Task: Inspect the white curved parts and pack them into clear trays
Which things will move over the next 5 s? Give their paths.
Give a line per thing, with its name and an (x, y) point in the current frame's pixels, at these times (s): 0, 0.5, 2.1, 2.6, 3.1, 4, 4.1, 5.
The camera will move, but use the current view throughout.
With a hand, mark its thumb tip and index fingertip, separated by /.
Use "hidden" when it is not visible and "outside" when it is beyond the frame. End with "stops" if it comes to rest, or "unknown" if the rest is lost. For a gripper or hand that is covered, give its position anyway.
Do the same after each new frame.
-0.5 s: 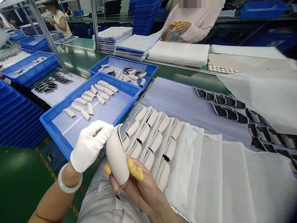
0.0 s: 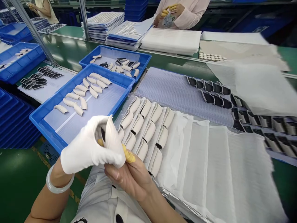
white curved ribbed part: (114, 142) (112, 145) hidden hidden (196, 93) stops
white curved ribbed part: (69, 102) (69, 102) (69, 102) (69, 102) (66, 100) (106, 139) (106, 144) (111, 142)
left hand: (119, 150)/(112, 120) (112, 120)/(108, 123) (81, 115)/(78, 118) (64, 106)/(62, 105) (65, 89)/(65, 91) (111, 136)/(103, 122) (103, 125)/(101, 127) (119, 145)/(110, 124)
right hand: (120, 144)/(110, 153) (113, 146)/(103, 145) unknown

